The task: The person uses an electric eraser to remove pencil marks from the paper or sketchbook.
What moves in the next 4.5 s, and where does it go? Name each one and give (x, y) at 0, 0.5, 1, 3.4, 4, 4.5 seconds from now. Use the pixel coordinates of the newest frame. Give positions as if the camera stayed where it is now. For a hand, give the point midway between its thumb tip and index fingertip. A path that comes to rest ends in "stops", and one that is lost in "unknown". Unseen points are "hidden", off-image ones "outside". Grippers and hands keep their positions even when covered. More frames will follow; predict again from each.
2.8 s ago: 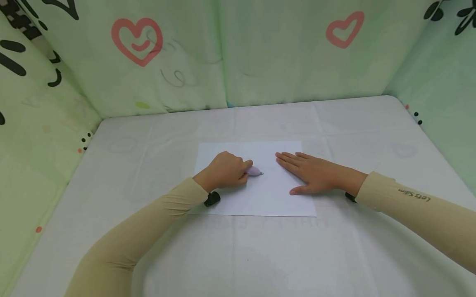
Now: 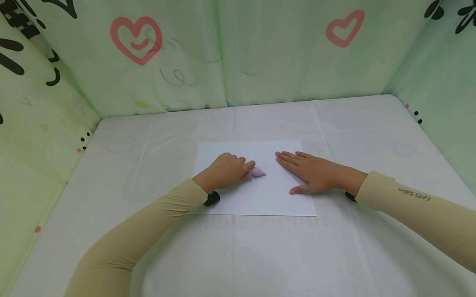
lavender electric eraser: (256, 172) (255, 171) (253, 170) (229, 176) (239, 175) (244, 172)
left hand: (255, 172) (254, 172) (253, 171) (228, 177) (236, 175) (243, 173)

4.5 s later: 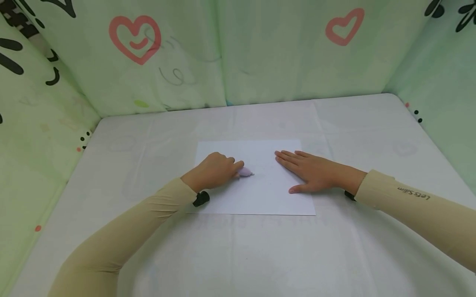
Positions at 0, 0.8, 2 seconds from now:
lavender electric eraser: (244, 172) (252, 175) (217, 155)
left hand: (243, 173) (250, 175) (225, 159)

